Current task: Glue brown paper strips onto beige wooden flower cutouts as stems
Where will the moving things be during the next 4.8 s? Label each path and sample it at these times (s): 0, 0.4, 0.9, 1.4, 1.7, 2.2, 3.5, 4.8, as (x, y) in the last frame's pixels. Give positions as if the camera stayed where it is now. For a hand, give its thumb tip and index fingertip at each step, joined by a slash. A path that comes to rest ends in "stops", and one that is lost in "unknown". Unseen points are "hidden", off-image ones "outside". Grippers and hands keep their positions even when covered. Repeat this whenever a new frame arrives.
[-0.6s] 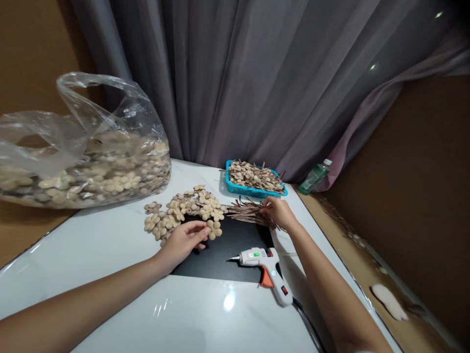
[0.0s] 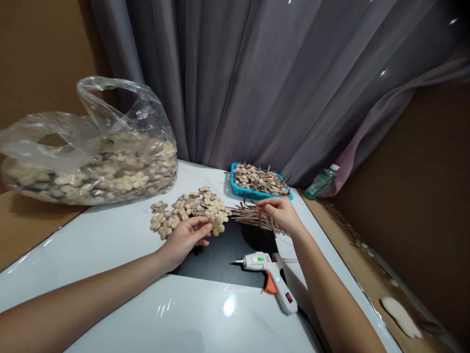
beige flower cutout: (217, 225) (229, 254) (233, 261) (234, 268) (234, 275) (235, 294) (233, 266) (227, 250)
brown paper strip: (257, 205) (236, 233) (226, 241) (227, 247) (229, 248) (237, 242) (229, 249) (269, 221)
left hand: (214, 225)/(214, 223) (227, 250)/(228, 257) (226, 256)/(231, 256) (226, 263)/(230, 266) (228, 270)/(234, 276) (227, 285)/(234, 290) (225, 263)/(229, 265) (223, 248)/(224, 249)
right hand: (262, 205)/(255, 205) (237, 224)/(237, 218) (224, 235)/(223, 234) (231, 235)/(228, 239) (230, 237)/(232, 241) (243, 225)/(245, 230) (231, 242)/(231, 247) (272, 211)/(272, 214)

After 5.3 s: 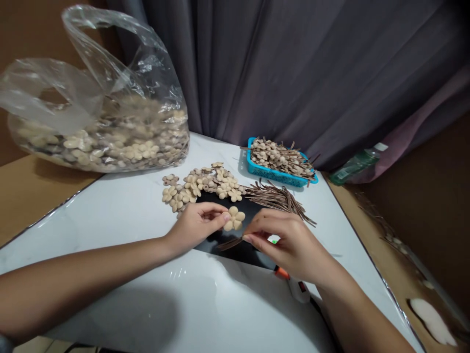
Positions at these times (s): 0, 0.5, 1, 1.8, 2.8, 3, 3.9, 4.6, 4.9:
beige flower cutout: (234, 219) (233, 219) (233, 221) (240, 222) (239, 223) (243, 220) (236, 227) (233, 233) (234, 232)
brown paper strip: (231, 243) (226, 234) (225, 238) (234, 234) (235, 234) (236, 239) (231, 210) stops
left hand: (231, 217)/(231, 216) (230, 218)/(233, 213) (231, 222)/(234, 215) (236, 238)/(239, 218) (240, 243)/(240, 218) (223, 222)/(231, 203) (233, 223)/(234, 227) (231, 226)/(230, 233) (232, 224)/(231, 228)
right hand: (248, 238)/(244, 243) (241, 232)/(232, 232) (241, 230)/(237, 231) (242, 223)/(250, 204) (240, 223)/(247, 204) (243, 221)/(249, 204) (241, 220)/(245, 209) (238, 228)/(246, 212) (238, 225)/(248, 211)

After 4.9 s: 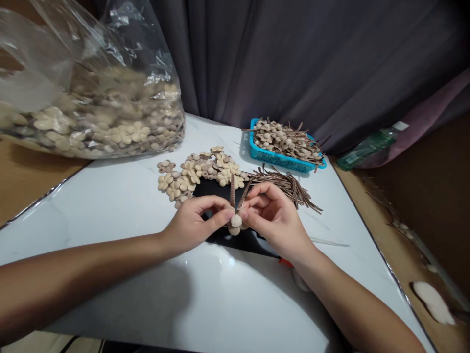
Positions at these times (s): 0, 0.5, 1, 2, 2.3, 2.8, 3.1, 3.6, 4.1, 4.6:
brown paper strip: (235, 200) (237, 202) (236, 201) (233, 201) (234, 204) (232, 204) (232, 204) (233, 219) (236, 242) (235, 251)
left hand: (233, 213)/(233, 218) (230, 224)/(232, 223) (228, 221)/(231, 219) (230, 215)/(229, 218) (231, 219)/(229, 222) (229, 220)/(225, 227) (227, 220)/(223, 226) (229, 227)/(231, 224) (228, 231)/(235, 228) (229, 239)/(233, 235)
right hand: (241, 216)/(252, 200) (246, 225)/(258, 207) (242, 224)/(252, 206) (241, 220)/(251, 205) (245, 221)/(256, 208) (242, 225)/(252, 208) (240, 228)/(253, 202) (245, 235)/(253, 216) (256, 238)/(261, 218) (247, 244)/(240, 240)

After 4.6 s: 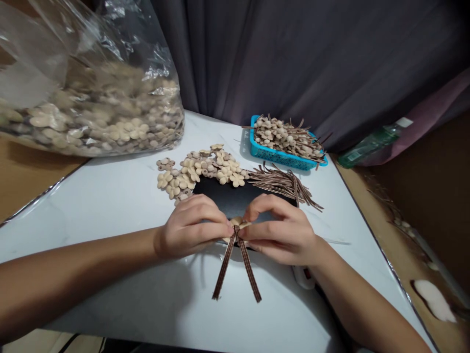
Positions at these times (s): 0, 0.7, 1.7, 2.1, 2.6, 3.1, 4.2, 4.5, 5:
beige flower cutout: (236, 229) (234, 237) (233, 232) (232, 231) (233, 229) (233, 223) (233, 230) (233, 227) (229, 219)
brown paper strip: (236, 250) (236, 261) (229, 256) (229, 248) (231, 249) (231, 247) (233, 241) (237, 229) (231, 202)
left hand: (229, 238)/(233, 233) (229, 242)/(234, 245) (228, 238)/(233, 238) (228, 233)/(225, 230) (226, 238)/(230, 235) (226, 238)/(231, 239) (229, 228)/(233, 230) (231, 226)/(233, 224) (225, 214)/(229, 223)
right hand: (247, 243)/(241, 239) (248, 247)/(238, 248) (243, 255)/(244, 259) (244, 256)/(249, 259) (244, 239)/(249, 247) (242, 238)/(244, 238) (240, 238)/(238, 238) (242, 227)/(241, 229) (237, 215)/(234, 225)

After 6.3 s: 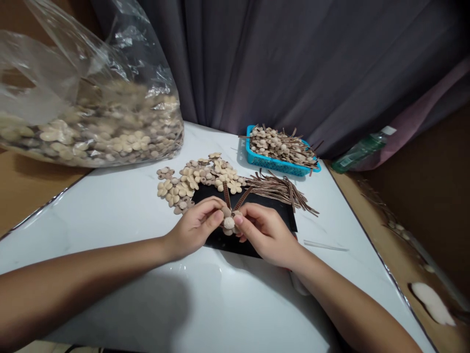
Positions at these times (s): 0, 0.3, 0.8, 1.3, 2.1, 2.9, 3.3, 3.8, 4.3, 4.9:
white hot glue gun with orange trigger: (297, 279) (297, 279) (297, 279) (297, 279) (297, 279) (308, 264) (355, 258) (291, 233) (275, 239) (272, 238)
beige flower cutout: (230, 222) (229, 225) (230, 230) (232, 228) (319, 142) hidden hidden hidden hidden hidden
brown paper strip: (231, 203) (230, 207) (231, 209) (231, 206) (313, 141) hidden hidden hidden hidden hidden
beige flower cutout: hidden hidden hidden hidden hidden hidden (226, 193) (230, 214) stops
left hand: (224, 212)/(228, 222) (226, 217)/(226, 226) (227, 222)/(225, 232) (229, 220)/(229, 227) (220, 210)/(220, 197) (227, 205)/(228, 191) (226, 203)/(225, 201) (229, 207)/(229, 209) stops
right hand: (235, 218)/(235, 230) (234, 221)/(235, 234) (231, 225)/(235, 229) (231, 220)/(236, 227) (322, 128)/(324, 127) (284, 265)/(304, 275) (296, 247)/(297, 251) (272, 255)/(262, 248) (268, 257)/(260, 261) (266, 254)/(261, 262)

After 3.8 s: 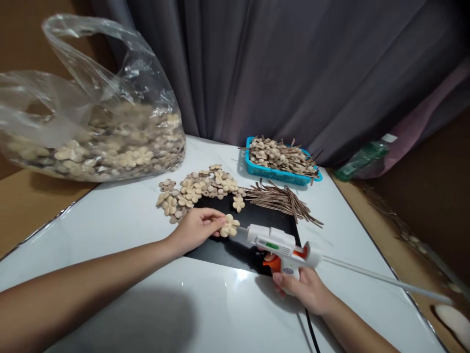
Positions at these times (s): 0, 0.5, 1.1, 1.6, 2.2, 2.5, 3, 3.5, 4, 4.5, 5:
white hot glue gun with orange trigger: (285, 249) (271, 255) (267, 254) (265, 257) (267, 256) (268, 254) (268, 253) (268, 254) (269, 253) (270, 253) (266, 259)
right hand: (273, 271)/(263, 262) (269, 273)/(261, 277) (266, 270)/(263, 279) (266, 271)/(264, 281) (266, 270)/(263, 281) (267, 267)/(264, 279) (267, 268)/(264, 280) (267, 268)/(265, 280) (267, 267)/(263, 279) (269, 267)/(263, 279) (265, 273)/(262, 285)

